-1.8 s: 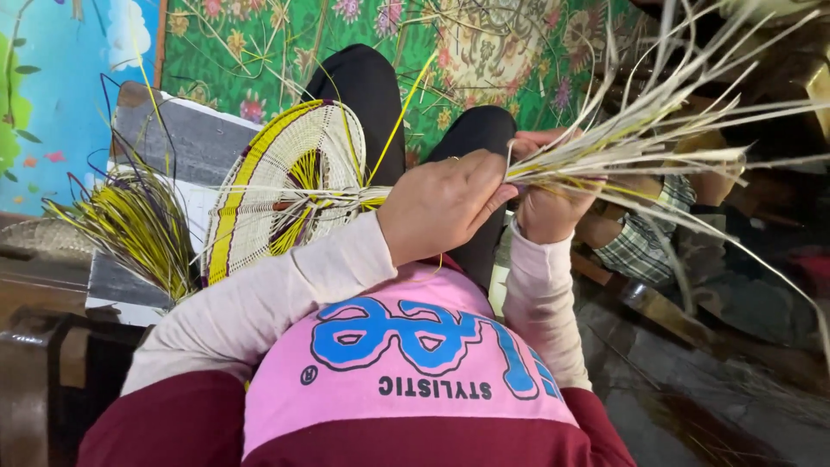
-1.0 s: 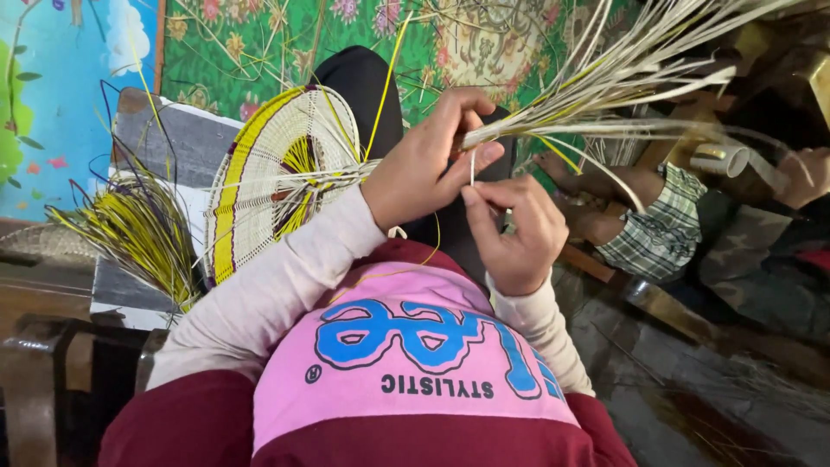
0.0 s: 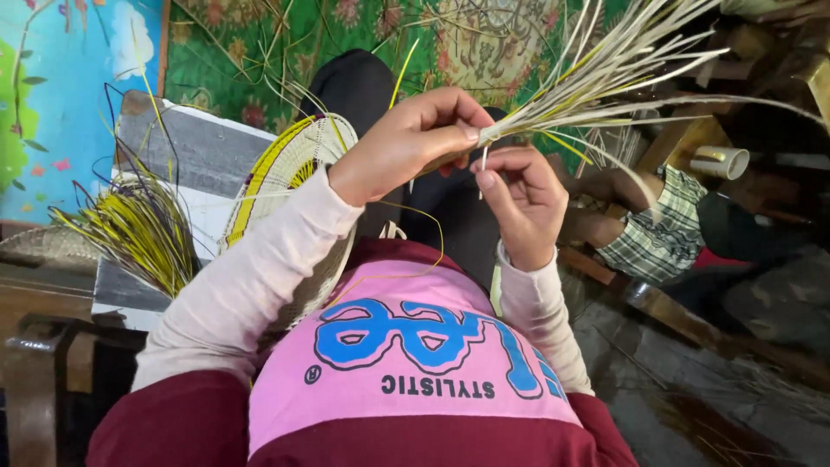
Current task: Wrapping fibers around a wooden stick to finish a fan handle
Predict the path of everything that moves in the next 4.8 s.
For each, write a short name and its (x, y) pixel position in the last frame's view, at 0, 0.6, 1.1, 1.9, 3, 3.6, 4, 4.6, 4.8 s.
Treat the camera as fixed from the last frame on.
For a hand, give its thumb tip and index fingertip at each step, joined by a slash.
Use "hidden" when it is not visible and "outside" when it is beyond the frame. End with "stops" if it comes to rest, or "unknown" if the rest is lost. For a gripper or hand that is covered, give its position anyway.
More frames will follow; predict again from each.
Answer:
woven yellow and white fan with fiber handle: (311, 162) (324, 174) (333, 186) (348, 189) (353, 196) (353, 196) (351, 195) (341, 196) (336, 195)
left hand: (474, 135)/(485, 128) (485, 153)/(495, 145) (491, 158)/(498, 136) (496, 157)/(494, 148) (504, 156)/(501, 154) (495, 157)/(511, 155) (490, 161)/(505, 152) (493, 151)/(501, 146) (491, 147)/(502, 136)
right hand: (486, 173)/(485, 167) (495, 164)/(504, 159) (502, 165)/(502, 174) (501, 193)/(486, 178) (486, 194)/(506, 184) (503, 177)/(510, 177) (493, 182)/(519, 178) (526, 149)/(526, 154) (541, 136)/(556, 125)

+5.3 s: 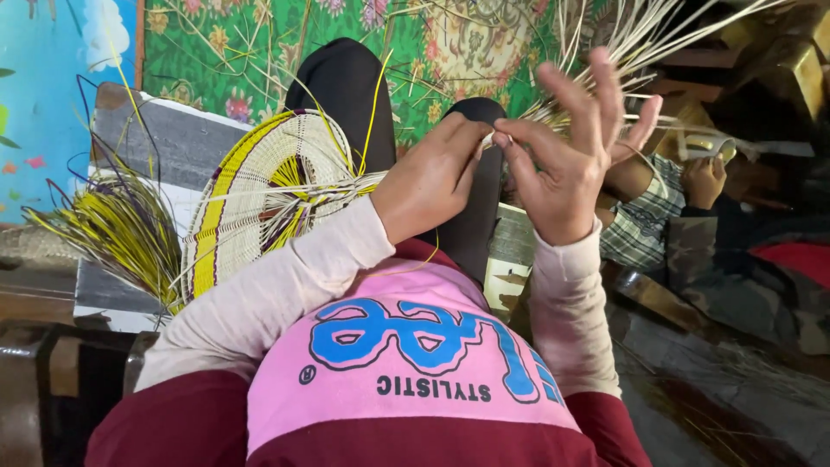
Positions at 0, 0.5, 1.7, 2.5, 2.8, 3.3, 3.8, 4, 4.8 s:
woven yellow and white fan with fiber handle: (327, 192) (326, 194) (301, 153) (285, 200) (284, 201) (269, 192) (278, 178) (276, 165) (284, 157)
left hand: (479, 160)/(490, 139) (493, 157)/(482, 148) (460, 110)/(455, 133) (449, 177)/(441, 178) (449, 196)/(441, 187) (443, 147)/(433, 148) (450, 135)/(449, 125) (446, 153)/(451, 123) (441, 157)/(464, 122)
right hand: (491, 128)/(492, 131) (500, 113)/(502, 128) (479, 186)/(491, 178) (544, 145)/(545, 128) (539, 152)/(540, 147) (514, 179)/(520, 177) (520, 185)/(524, 185) (526, 185)/(533, 185) (518, 198)/(523, 201)

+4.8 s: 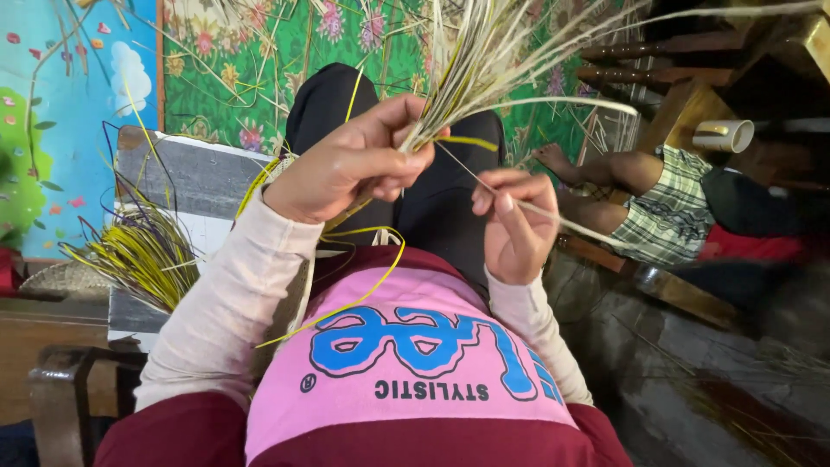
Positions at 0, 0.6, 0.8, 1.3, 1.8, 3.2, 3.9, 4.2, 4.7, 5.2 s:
woven yellow and white fan with fiber handle: (270, 175) (289, 217) (292, 218) (276, 212) (276, 220) (280, 219) (278, 221) (263, 229) (277, 233) (282, 229)
left hand: (416, 163)/(437, 127) (445, 141)/(438, 117) (457, 160)/(442, 129) (438, 132)/(436, 157) (439, 150)/(450, 156) (434, 144)/(440, 128) (435, 148)/(442, 145) (431, 141)/(430, 145) (441, 157)/(442, 169) (469, 205)/(452, 206)
right hand: (504, 197)/(510, 200) (444, 265)/(451, 262) (430, 267)/(434, 262) (474, 173)/(480, 145) (465, 183)/(483, 157) (488, 192)/(486, 174) (457, 221)/(440, 186) (449, 180)/(452, 158) (473, 199)/(463, 173) (493, 177)/(503, 161)

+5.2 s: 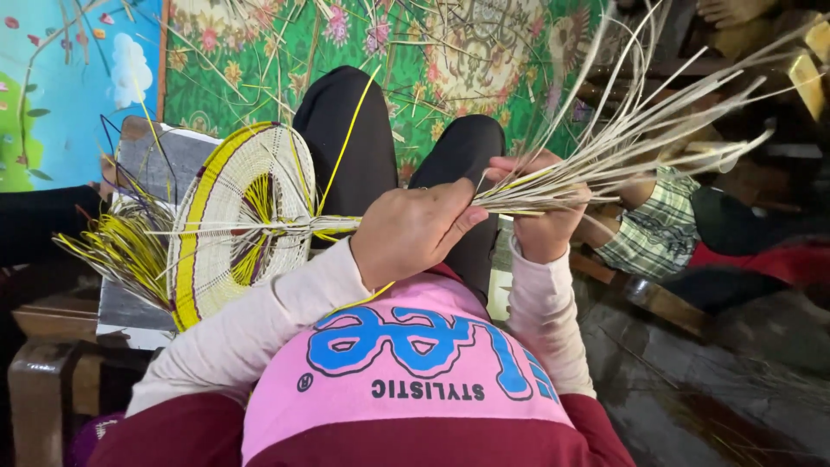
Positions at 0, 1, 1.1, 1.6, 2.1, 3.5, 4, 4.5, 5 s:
left hand: (479, 210)/(462, 210) (471, 183)/(477, 167) (465, 178)/(475, 168) (461, 154)/(463, 151) (473, 194)/(454, 235) (479, 235)/(471, 252) (473, 239)/(486, 256) (480, 225)/(480, 245) (487, 232)/(466, 261)
right hand: (500, 183)/(510, 169) (483, 211)/(475, 187) (479, 215)/(472, 187) (480, 195)/(485, 166) (479, 198)/(480, 177) (551, 225)/(525, 217) (508, 203)/(538, 116) (505, 233)/(491, 198) (486, 201)/(503, 192)

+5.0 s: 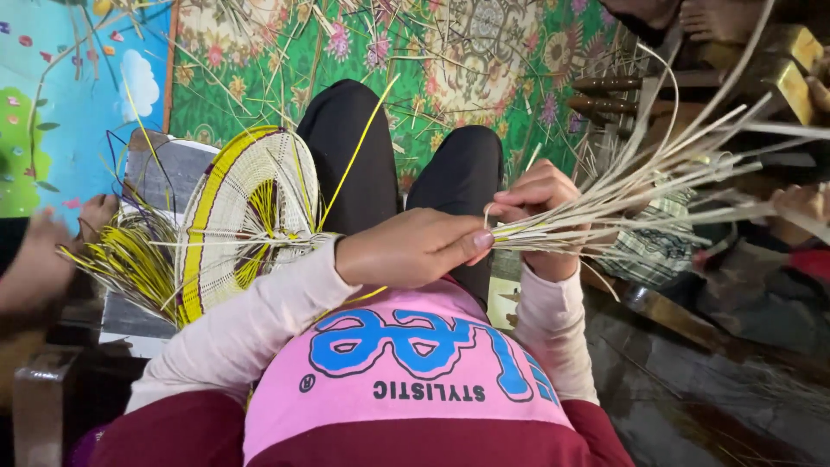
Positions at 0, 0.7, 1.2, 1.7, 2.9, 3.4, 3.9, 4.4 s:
woven yellow and white fan with fiber handle: (296, 239) (285, 216) (281, 209) (266, 234) (292, 226) (290, 221) (289, 221) (274, 213)
left hand: (484, 234)/(464, 263) (474, 183)/(475, 168) (463, 163)/(470, 159) (468, 176)/(463, 177) (496, 251)/(471, 251) (492, 241)/(485, 232) (492, 234)/(494, 221) (478, 209)/(480, 191)
right hand: (483, 205)/(499, 197) (497, 219)/(490, 200) (475, 226)/(462, 201) (457, 226)/(456, 201) (531, 252)/(526, 230) (541, 236)/(533, 218) (515, 186)/(527, 184) (516, 206)/(530, 199)

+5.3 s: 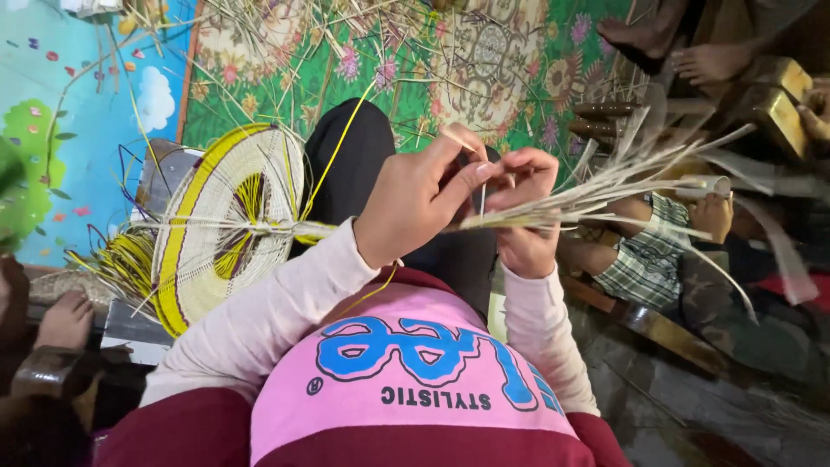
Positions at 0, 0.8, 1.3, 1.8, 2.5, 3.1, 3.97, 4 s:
woven yellow and white fan with fiber handle: (279, 228) (293, 214) (282, 215) (275, 221) (287, 232) (303, 232) (282, 203) (283, 203)
left hand: (485, 166)/(484, 164) (501, 213)/(486, 217) (489, 188)/(495, 164) (499, 199)/(501, 187) (506, 211)/(498, 232) (538, 241)/(526, 235) (517, 199)/(522, 191) (518, 198)/(522, 189)
right hand: (490, 213)/(504, 178) (510, 160)/(518, 164) (518, 211)/(519, 205) (519, 222)/(508, 214) (510, 238)/(509, 214) (547, 198)/(564, 200) (524, 235)/(523, 225) (529, 236)/(523, 228)

